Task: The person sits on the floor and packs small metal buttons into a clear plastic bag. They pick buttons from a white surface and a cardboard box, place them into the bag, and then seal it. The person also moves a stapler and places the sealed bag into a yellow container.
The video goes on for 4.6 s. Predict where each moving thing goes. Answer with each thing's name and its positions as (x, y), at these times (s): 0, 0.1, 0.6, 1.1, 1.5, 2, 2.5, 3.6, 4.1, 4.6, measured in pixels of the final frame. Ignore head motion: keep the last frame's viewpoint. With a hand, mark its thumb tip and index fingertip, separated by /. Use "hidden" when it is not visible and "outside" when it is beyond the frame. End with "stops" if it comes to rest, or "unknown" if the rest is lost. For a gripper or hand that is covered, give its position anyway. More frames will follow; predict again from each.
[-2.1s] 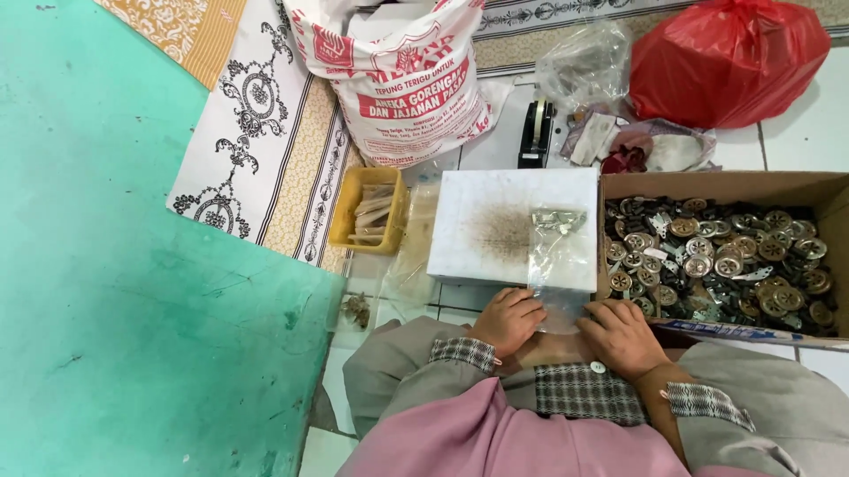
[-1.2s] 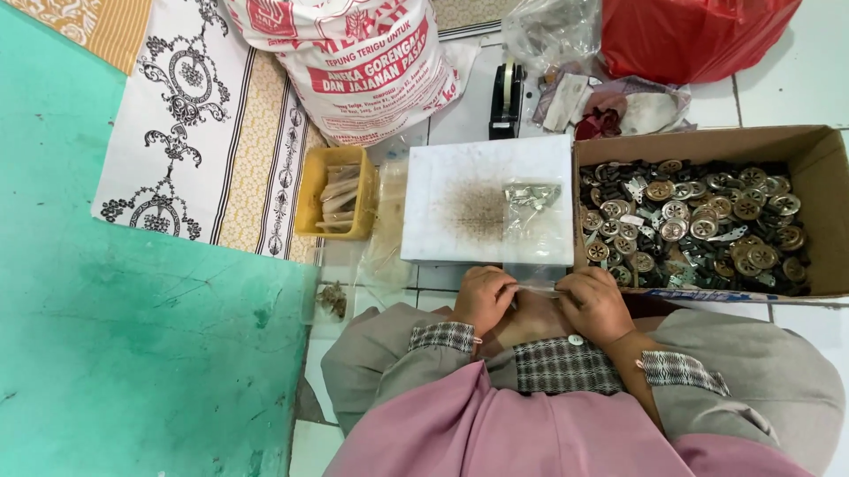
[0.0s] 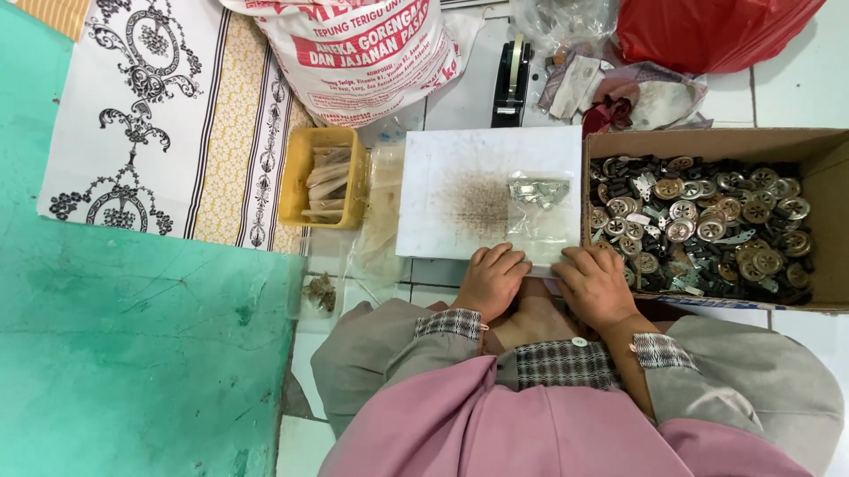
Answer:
small clear plastic bag of metal parts: (540, 217) (539, 217) (540, 220) (539, 221) (537, 229) stops
left hand: (525, 269)/(528, 264) (524, 269)/(526, 265) (516, 256)/(519, 244) (530, 269)/(529, 261) (525, 269)/(523, 269) (525, 269)/(529, 266) (519, 269)/(522, 266) (530, 291)/(538, 255) (528, 289)/(539, 254) (523, 287)/(538, 252)
right hand: (555, 274)/(555, 264) (555, 269)/(557, 267) (562, 259)/(565, 238) (556, 263)/(563, 241) (559, 270)/(558, 265) (559, 264)/(561, 247) (551, 271)/(550, 266) (537, 291)/(547, 246) stops

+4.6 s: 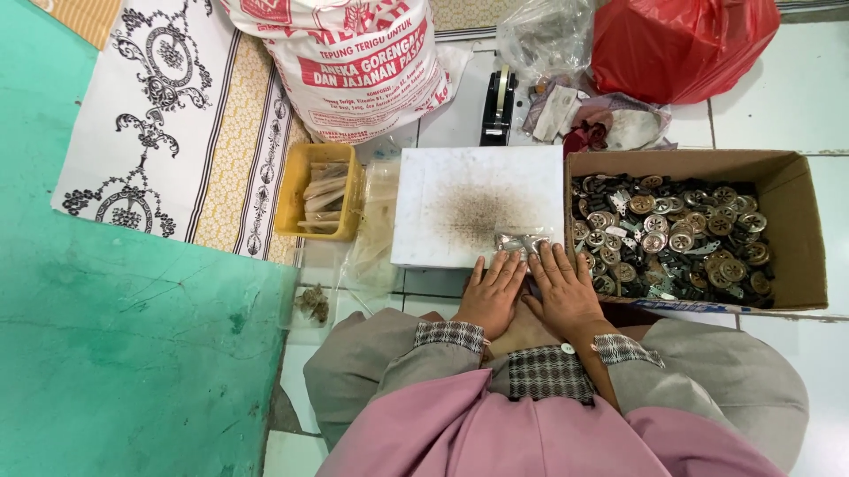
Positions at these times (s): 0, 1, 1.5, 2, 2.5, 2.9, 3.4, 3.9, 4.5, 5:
small clear plastic bag of metal parts: (521, 246) (520, 249) (504, 237) (503, 236) (515, 242) (503, 244) (503, 244) (503, 244) (503, 244) (511, 245)
left hand: (511, 297)/(525, 263) (506, 304)/(522, 266) (507, 301)/(508, 256) (505, 298)/(506, 253) (516, 301)/(520, 259) (533, 322)/(531, 307) (525, 354)/(507, 332) (533, 378)/(499, 356) (519, 308)/(515, 273) (517, 307)/(515, 260)
right hand: (526, 299)/(533, 255) (527, 302)/(537, 259) (512, 295)/(520, 252) (515, 292)/(522, 247) (530, 296)/(538, 251) (537, 315)/(537, 275) (542, 320)/(548, 304) (538, 348)/(540, 339) (532, 333)/(529, 320) (533, 300)/(531, 263)

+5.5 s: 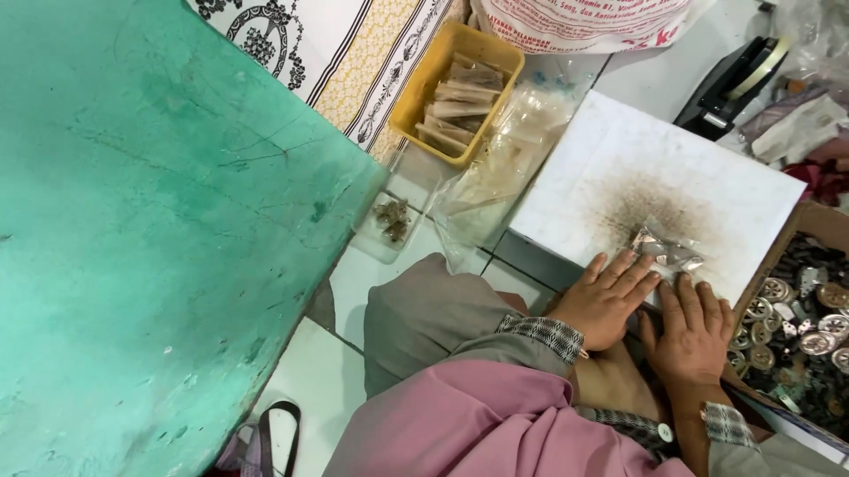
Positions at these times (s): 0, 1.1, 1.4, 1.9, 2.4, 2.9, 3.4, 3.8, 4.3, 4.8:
small clear plastic bag of metal parts: (666, 253) (647, 266) (642, 260) (635, 264) (640, 264) (640, 263) (638, 264) (639, 261) stops
short strip of clear tape: hidden hidden hidden hidden hidden hidden hidden hidden (692, 163) (706, 267)
left hand: (625, 311)/(652, 274) (608, 335)/(639, 284) (616, 332)/(632, 284) (618, 328)/(627, 291) (613, 329)/(632, 296) (615, 332)/(631, 296) (616, 333)/(630, 295) (616, 330)/(630, 291) (615, 326)/(632, 286) (617, 312)/(639, 280)
right hand: (643, 313)/(670, 283) (680, 201)/(711, 175) (674, 202)/(708, 177) (712, 154)/(715, 155) (705, 133)/(702, 141) (716, 125)/(710, 135) (704, 143)/(723, 138) (683, 162)/(696, 156) (688, 172)/(707, 163) (716, 270)/(731, 272)

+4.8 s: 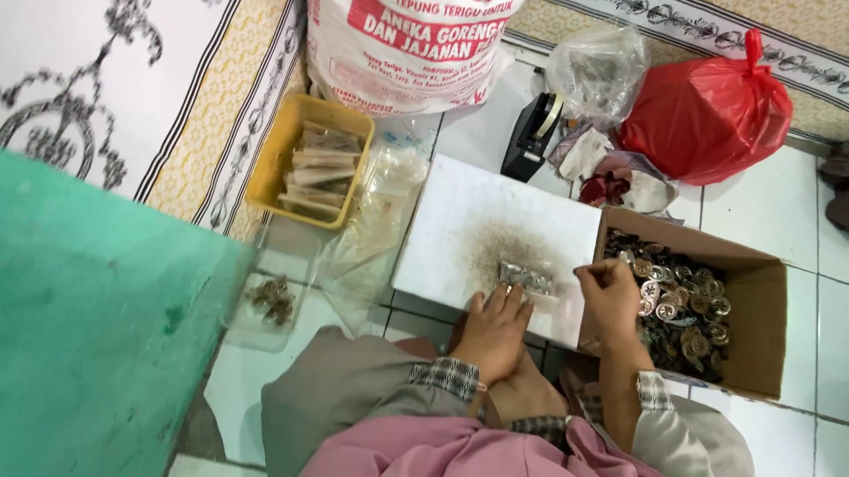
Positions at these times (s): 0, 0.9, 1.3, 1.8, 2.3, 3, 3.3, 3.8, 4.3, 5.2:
small clear plastic bag of metal parts: (527, 280) (524, 284) (524, 281) (529, 285) (538, 287) (550, 300) (559, 297) (559, 297) (559, 297) (546, 299)
short strip of clear tape: (572, 272) hidden hidden hidden hidden (554, 331) (555, 346) (547, 353) (544, 354) (558, 322)
left hand: (519, 337)/(528, 300) (510, 329)/(522, 299) (510, 327)/(522, 299) (507, 330)/(522, 299) (511, 328)/(525, 295) (532, 327)/(542, 313) (551, 355)/(553, 345) (541, 364)/(542, 355) (535, 363)/(540, 353) (534, 334)/(541, 321)
right hand: (579, 273)/(590, 272) (538, 296)/(549, 296) (534, 291)/(550, 293) (532, 291)/(555, 296) (559, 286)/(555, 287) (555, 336)/(566, 321) (550, 354)/(560, 334) (541, 367)/(546, 346) (545, 360)/(545, 348) (568, 324)/(568, 321)

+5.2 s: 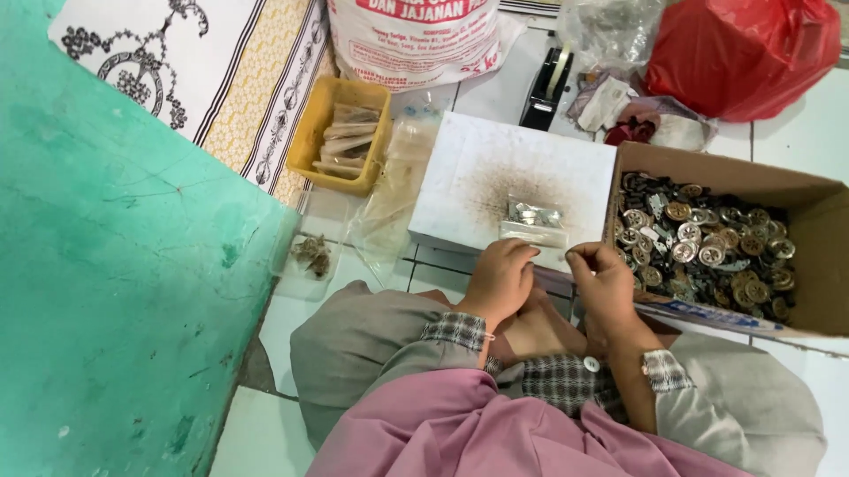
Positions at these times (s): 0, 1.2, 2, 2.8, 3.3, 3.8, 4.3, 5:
small clear plastic bag of metal parts: (533, 224) (524, 213) (528, 213) (534, 220) (541, 223) (539, 232) (543, 239) (438, 216)
short strip of clear tape: (562, 256) (539, 223) hidden hidden hidden hidden hidden hidden
left hand: (531, 262)/(538, 251) (520, 245)/(528, 223) (526, 258)/(532, 232) (521, 256)/(530, 242) (517, 240)/(519, 237) (525, 236)/(525, 226) (535, 254)/(525, 233) (420, 225)/(423, 223)
right hand: (572, 257)/(572, 253) (549, 226)/(550, 219) (541, 226)/(565, 215) (551, 219)/(562, 221) (557, 244)/(565, 230) (558, 243)/(553, 236) (560, 248)/(557, 249) (469, 211)/(467, 210)

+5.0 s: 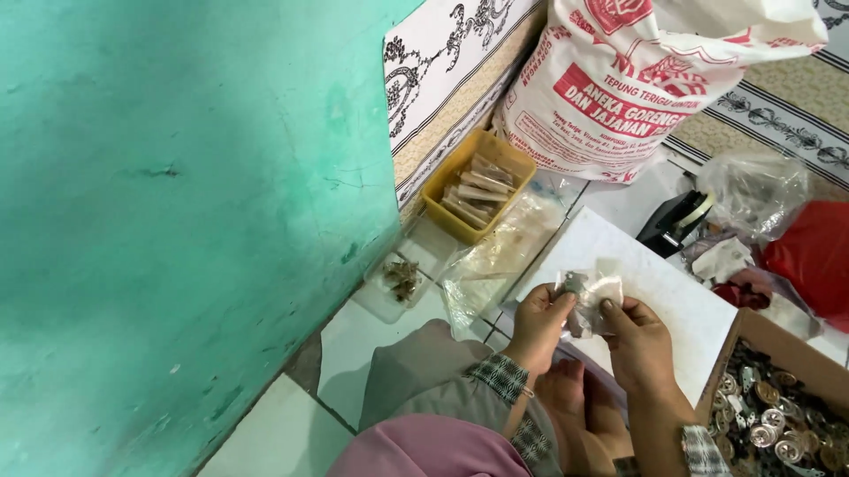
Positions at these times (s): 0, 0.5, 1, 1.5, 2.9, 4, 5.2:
small clear plastic bag of metal parts: (589, 298) (551, 253) (546, 249) (526, 199) hidden hidden hidden
left hand: (571, 299)/(574, 298) (535, 263)/(532, 246) (530, 253)/(530, 239) (504, 244)/(518, 234) (594, 321)/(596, 307) (640, 404)/(670, 382) (648, 405)/(668, 388)
right hand: (613, 306)/(609, 303) (590, 253)/(579, 245) (571, 254)/(557, 241) (545, 199)/(548, 198) (674, 415)/(680, 390) (640, 409)/(646, 393) (668, 403)/(661, 388)

